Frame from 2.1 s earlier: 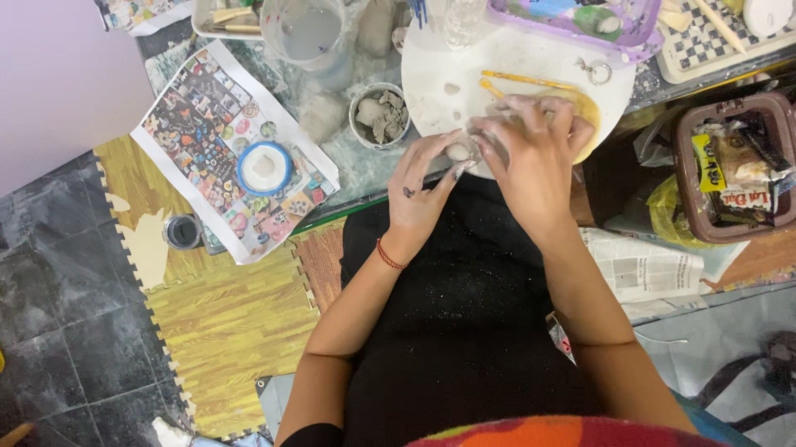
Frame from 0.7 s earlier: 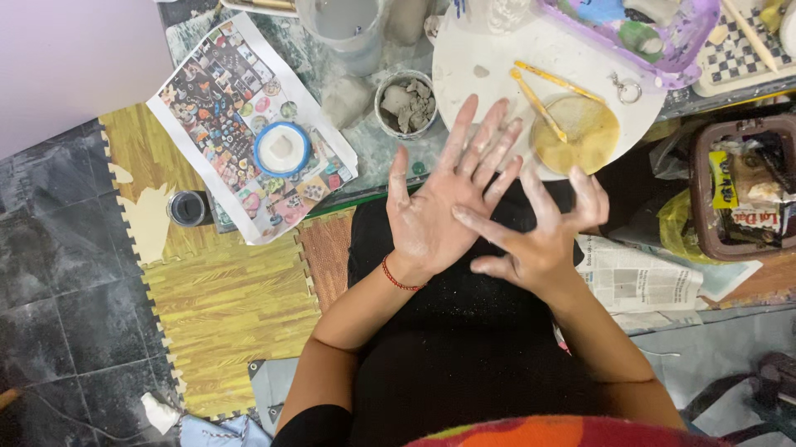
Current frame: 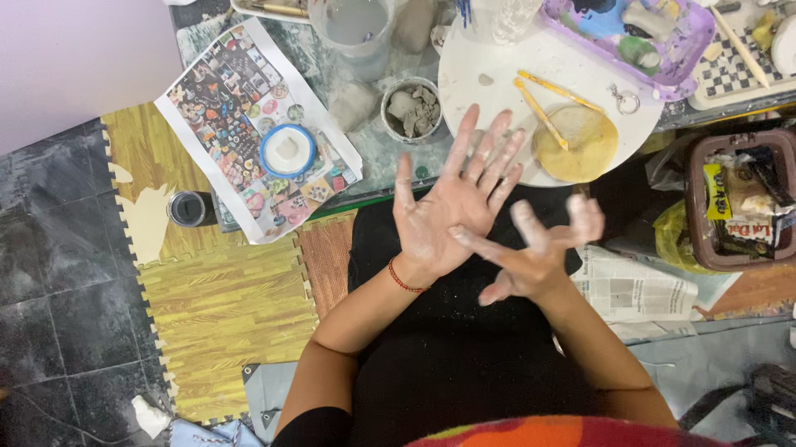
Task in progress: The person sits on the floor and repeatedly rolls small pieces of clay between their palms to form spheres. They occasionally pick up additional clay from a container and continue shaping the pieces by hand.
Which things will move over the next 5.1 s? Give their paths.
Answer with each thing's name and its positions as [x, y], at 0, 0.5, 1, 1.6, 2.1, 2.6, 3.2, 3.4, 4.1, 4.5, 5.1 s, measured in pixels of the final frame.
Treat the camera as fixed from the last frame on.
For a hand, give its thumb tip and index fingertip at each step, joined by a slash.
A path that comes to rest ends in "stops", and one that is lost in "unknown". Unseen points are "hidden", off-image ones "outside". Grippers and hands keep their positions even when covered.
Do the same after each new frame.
tiny grey clay ball: [455, 232] hidden hidden [463, 221] [435, 205] hidden hidden hidden hidden hidden hidden
left hand: [402, 147]/[481, 104] [406, 148]/[487, 106] [407, 147]/[486, 107] [419, 150]/[487, 113] [391, 157]/[433, 122] [442, 161]/[461, 143] [434, 162]/[467, 153] [418, 156]/[450, 154] [437, 156]/[463, 153] stops
right hand: [477, 297]/[466, 221] [474, 280]/[467, 209] [477, 293]/[470, 220] [506, 208]/[509, 200] [520, 151]/[519, 139] [515, 152]/[521, 140] [521, 133]/[527, 123] [519, 105]/[519, 93] [504, 94]/[506, 86] [498, 99]/[501, 92] [503, 100]/[507, 93]

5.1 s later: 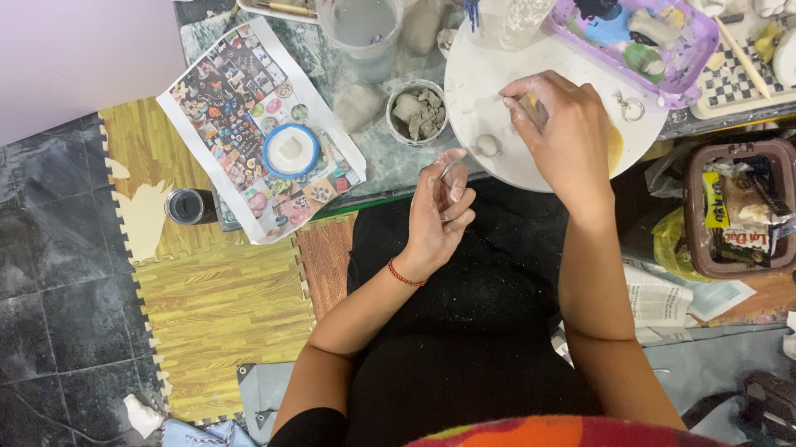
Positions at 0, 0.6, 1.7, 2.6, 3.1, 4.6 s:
small grey clay piece: [502, 96] [495, 96] [487, 110] stops
left hand: [441, 162]/[463, 157] [432, 159]/[461, 155] [394, 171]/[458, 123] [396, 179]/[467, 142] [401, 194]/[485, 170] [397, 174]/[489, 158]
right hand: [506, 107]/[511, 100] [508, 108]/[513, 97] [449, 236]/[453, 216] [453, 234]/[460, 218] [461, 245]/[461, 215] [468, 251]/[470, 219]

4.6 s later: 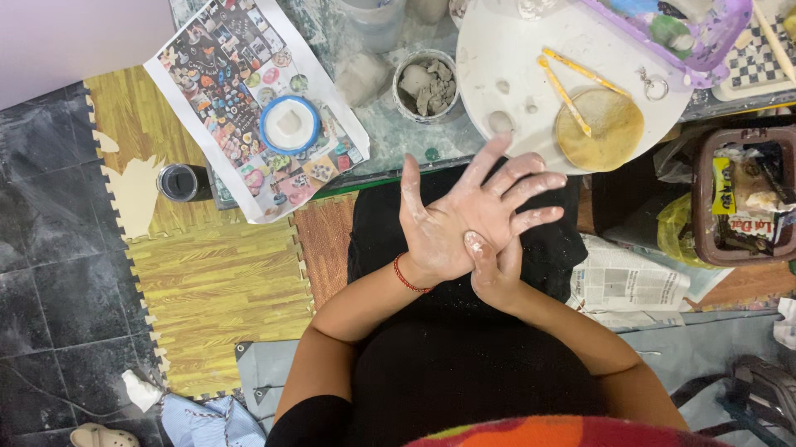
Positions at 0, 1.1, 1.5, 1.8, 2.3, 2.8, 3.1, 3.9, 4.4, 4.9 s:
tiny grey clay ball: hidden [524, 242] [527, 248] [524, 253] [522, 270] [512, 229] [519, 219] [512, 202] [476, 235] [467, 232]
left hand: [405, 158]/[506, 142] [513, 253]/[516, 231] [508, 253]/[518, 241] [506, 258]/[517, 245] [511, 281]/[520, 262] [490, 214]/[501, 217] [493, 192]/[505, 201] [505, 198]/[505, 205] [478, 167]/[539, 177] [441, 152]/[528, 137]
right hand: [475, 239]/[477, 205] [523, 239]/[568, 214] [526, 245]/[572, 236] [524, 254]/[566, 243] [525, 277]/[545, 238] [528, 238]/[529, 229] [520, 221]/[542, 209] [518, 204]/[539, 200] [531, 199]/[549, 193] [474, 247]/[478, 233]

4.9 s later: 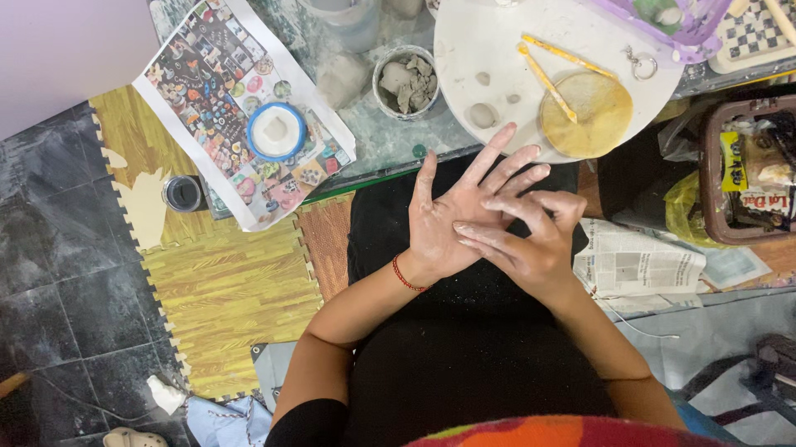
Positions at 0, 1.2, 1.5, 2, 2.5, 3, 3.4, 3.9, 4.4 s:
tiny grey clay ball: [455, 227] [517, 209] [503, 208] [500, 193] [500, 190] [512, 207] [512, 202] [491, 188] [467, 165]
clear plastic spray bottle: [507, 3] [507, 3] [507, 3] [507, 3] [507, 3] [507, 3] [507, 3] [507, 3] outside
left hand: [423, 148]/[512, 126] [498, 218]/[507, 206] [493, 213]/[503, 206] [493, 200]/[499, 192] [488, 191]/[495, 181] [506, 213]/[510, 207] [503, 210]/[515, 206] [487, 196]/[494, 185] [458, 171]/[465, 162]
right hand: [464, 242]/[466, 228] [519, 207]/[511, 210] [536, 207]/[507, 206] [548, 232]/[507, 200] [544, 227]/[506, 194] [507, 215]/[526, 199] [516, 208]/[527, 199] [501, 197]/[506, 183] outside

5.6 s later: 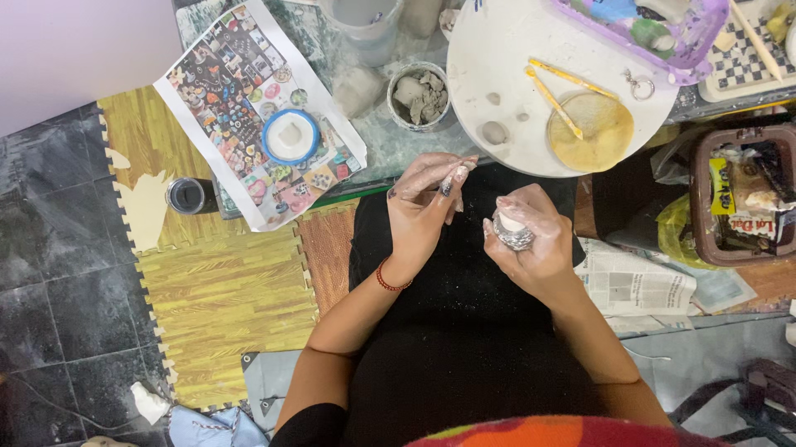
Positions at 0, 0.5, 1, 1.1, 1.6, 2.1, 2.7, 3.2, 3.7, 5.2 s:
tiny grey clay ball: [469, 164] [466, 165] [462, 169] [463, 168] [492, 189] [505, 201] [509, 209] [516, 212] [514, 217] hidden
clear plastic spray bottle: [512, 227] [584, 109] [524, 15] [531, 21] stops
left hand: [460, 176]/[466, 163] [457, 176]/[461, 166] [454, 177]/[463, 169] [457, 177]/[467, 170] [488, 198]/[496, 187] [498, 210]/[510, 202] [506, 219]/[514, 210] [508, 219]/[521, 216] [508, 221]/[516, 214] [473, 182]/[537, 168]
right hand: [485, 224]/[500, 199] [549, 120]/[629, 62] [532, 31]/outside [531, 75]/[580, 36] [500, 198]/[503, 183] [506, 205]/[520, 193] [514, 220]/[523, 204] [520, 217]/[533, 205] [506, 224]/[521, 201] [547, 202]/[551, 194]

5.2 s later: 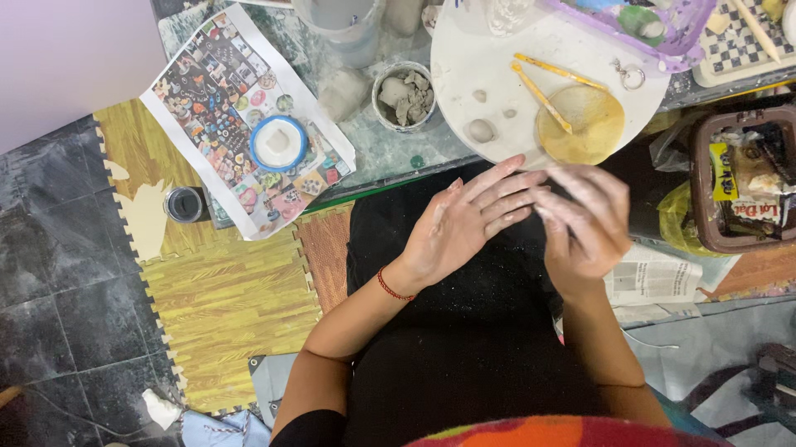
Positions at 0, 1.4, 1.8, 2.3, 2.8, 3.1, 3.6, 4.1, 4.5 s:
left hand: [456, 180]/[522, 162] [388, 146]/[472, 109] [395, 149]/[475, 112] [397, 151]/[479, 114] [389, 151]/[470, 111] stops
right hand: [533, 197]/[537, 189] [451, 269]/[444, 220] [454, 280]/[450, 219] [451, 286]/[445, 226] [452, 281]/[447, 217] [449, 282]/[447, 216] [449, 286]/[446, 219] [449, 287]/[445, 217] [458, 285]/[455, 217]

